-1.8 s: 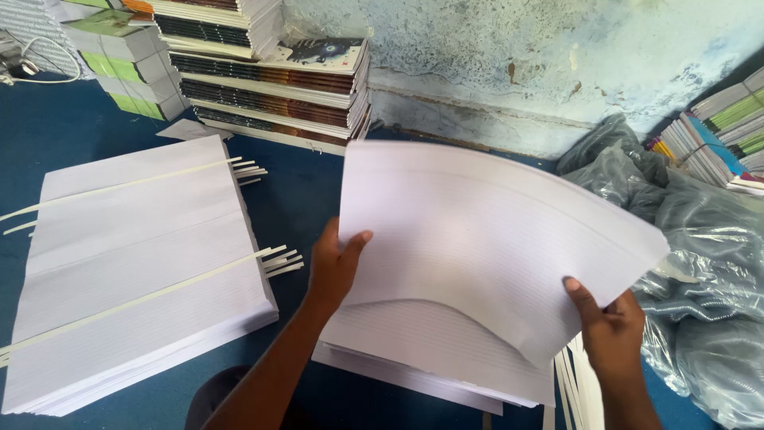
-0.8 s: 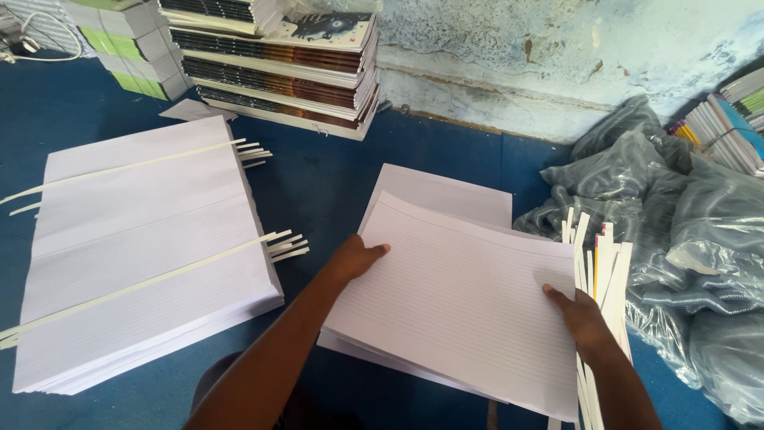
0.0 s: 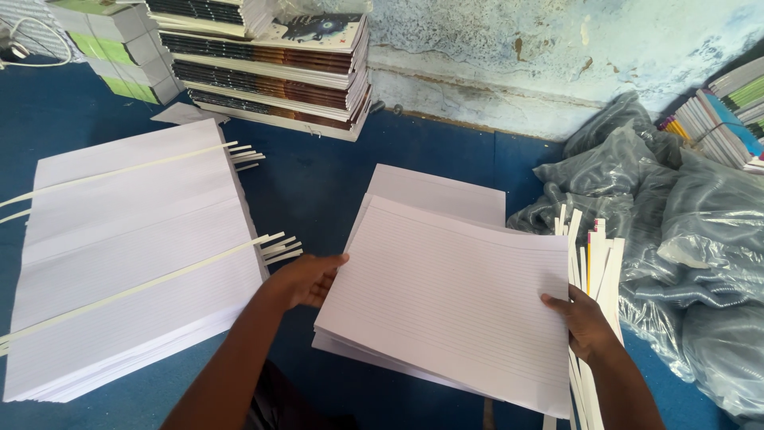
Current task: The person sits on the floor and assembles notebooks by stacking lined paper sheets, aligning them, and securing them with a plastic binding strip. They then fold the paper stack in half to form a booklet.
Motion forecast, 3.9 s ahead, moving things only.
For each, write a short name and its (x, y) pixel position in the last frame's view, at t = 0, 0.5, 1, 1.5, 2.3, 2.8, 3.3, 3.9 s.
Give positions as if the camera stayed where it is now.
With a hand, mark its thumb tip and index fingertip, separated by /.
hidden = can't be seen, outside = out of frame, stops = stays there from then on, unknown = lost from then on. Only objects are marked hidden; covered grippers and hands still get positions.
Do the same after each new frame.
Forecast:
sheaf of lined white paper: (451, 305) (448, 301) (451, 293) (438, 285) (413, 276) (404, 284) (398, 294) (452, 290)
left hand: (347, 255)/(342, 279) (311, 282)/(343, 306) (402, 318)/(398, 319) (337, 349)/(395, 348) (379, 340)/(383, 342) (352, 337)/(355, 346) (342, 342)/(341, 346) (360, 271)/(362, 265)
right hand: (541, 295)/(548, 289) (545, 309)/(545, 304) (530, 336)/(530, 336) (486, 351)/(495, 355) (528, 359)/(494, 351) (495, 282)/(473, 307) (470, 271)/(478, 265) (522, 324)/(534, 310)

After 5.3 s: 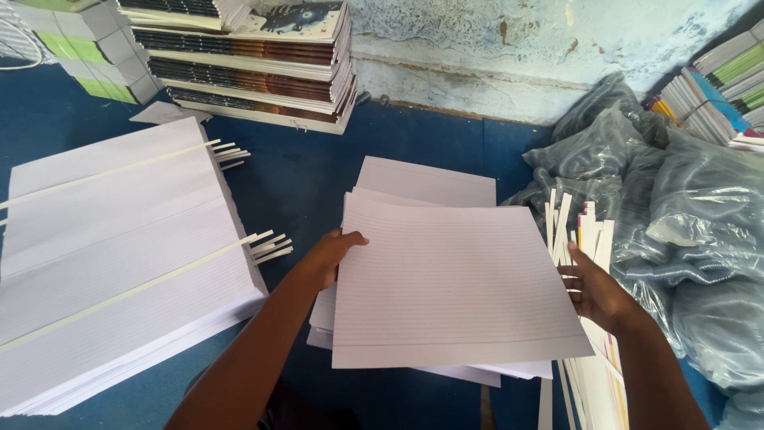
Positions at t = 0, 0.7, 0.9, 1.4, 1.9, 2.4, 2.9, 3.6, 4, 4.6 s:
sheaf of lined white paper: (448, 282) (445, 282) (434, 284) (460, 292) (466, 248) (477, 197) (470, 206) (471, 208) (465, 202) (461, 202)
left hand: (366, 236)/(360, 237) (368, 240)/(354, 241) (364, 242)/(356, 239) (382, 267)/(376, 233) (379, 213)/(373, 192) (379, 203)/(372, 182) (373, 205)/(359, 195) (373, 209)/(352, 194) (365, 206)/(359, 197) (368, 209)/(350, 197)
right hand: (574, 245)/(558, 273) (522, 263)/(534, 245) (517, 268)/(525, 245) (521, 254)/(535, 252) (548, 235)/(553, 224) (548, 247)/(564, 235) (553, 245)/(565, 239) (572, 251)/(578, 238) (552, 245)/(568, 237) (549, 241)/(570, 228)

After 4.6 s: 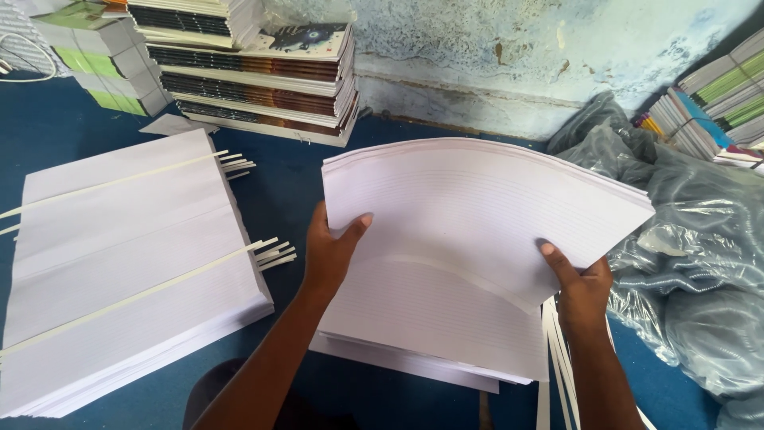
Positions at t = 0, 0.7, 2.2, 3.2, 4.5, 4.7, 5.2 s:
sheaf of lined white paper: (460, 211) (466, 206) (455, 231) (437, 278) (439, 277) (448, 281) (563, 333)
left hand: (369, 217)/(352, 206) (363, 212)/(358, 203) (358, 200)/(352, 199) (365, 239)/(355, 245) (345, 251)/(338, 250) (354, 245)/(348, 242) (462, 251)/(456, 243)
right hand: (544, 249)/(564, 238) (555, 252)/(565, 248) (548, 242)/(554, 243) (511, 270)/(528, 284) (530, 280)/(540, 283) (544, 284)/(554, 286) (691, 369)/(685, 365)

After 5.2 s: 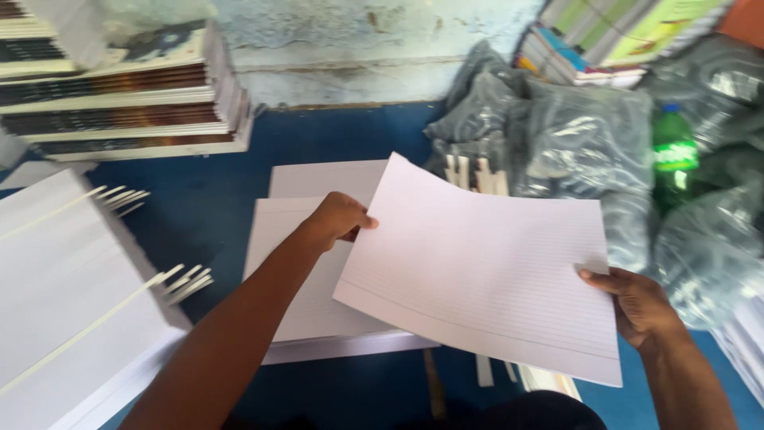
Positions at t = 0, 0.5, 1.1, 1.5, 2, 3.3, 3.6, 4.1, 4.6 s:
sheaf of lined white paper: (480, 272) (741, 392) outside outside outside outside outside outside outside
left hand: (375, 223)/(370, 218) (562, 252)/(554, 248) (672, 375)/(657, 350) (663, 398)/(656, 376) (651, 387)/(644, 370) (631, 380)/(624, 370) (634, 371)/(631, 365) (641, 373)/(636, 369) (660, 332)/(646, 318)
right hand: (582, 272)/(582, 271) outside outside outside outside outside outside outside outside

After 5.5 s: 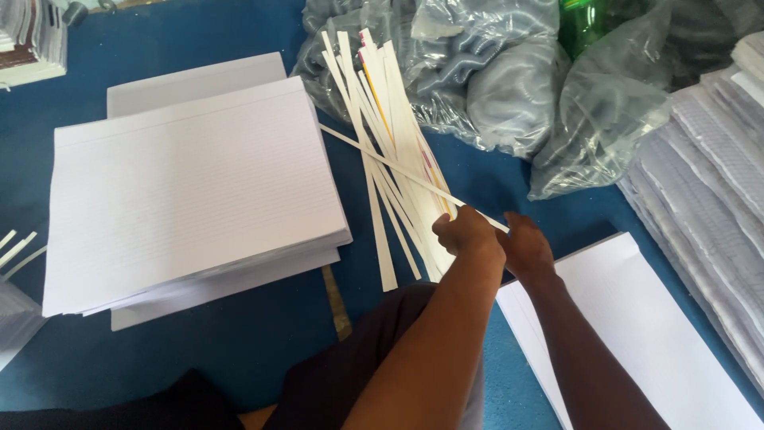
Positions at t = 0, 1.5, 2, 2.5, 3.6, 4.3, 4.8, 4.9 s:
long white binding strip: (412, 177) (436, 121) (361, 83) (218, 144) (193, 192) (195, 186) (174, 197) (169, 201)
left hand: (466, 214)/(449, 215) (417, 105)/(432, 100) (264, 45)/(281, 29) (69, 150)/(95, 145) (80, 198)/(89, 203) (67, 197)/(79, 204) outside/(15, 221) outside/(4, 239)
right hand: (493, 230)/(510, 213) (510, 180)/(509, 194) (505, 169)/(506, 183) (406, 157)/(411, 169) (347, 186)/(355, 188) (350, 181)/(352, 187) stops

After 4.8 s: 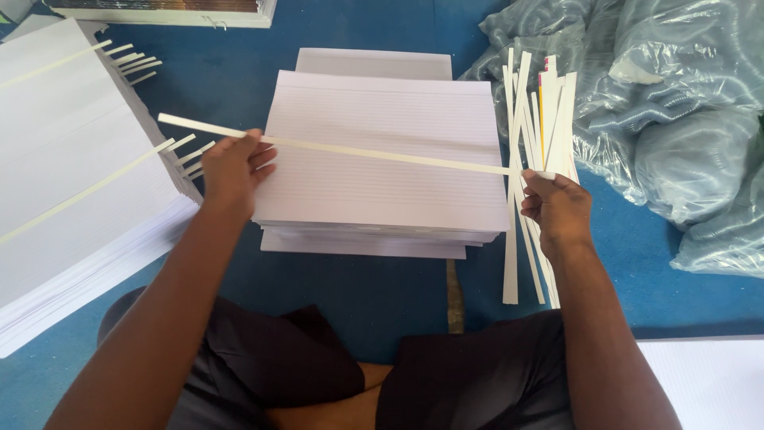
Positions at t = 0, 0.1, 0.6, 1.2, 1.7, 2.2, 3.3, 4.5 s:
long white binding strip: (356, 152) (351, 154) (347, 164) (347, 171) (351, 172) (353, 172) (355, 171) (349, 130)
left hand: (254, 133)/(262, 136) (246, 141)/(252, 147) (240, 154)/(242, 172) (236, 162)/(243, 174) (241, 163)/(251, 174) (237, 164)/(251, 173) (244, 167)/(252, 174) (254, 161)/(253, 152)
right hand: (525, 173)/(529, 184) (527, 172)/(526, 181) (527, 170)/(520, 180) (521, 172)/(520, 177) (512, 178)/(515, 181) (507, 181)/(529, 174) (511, 183)/(519, 177) (510, 184)/(514, 179)

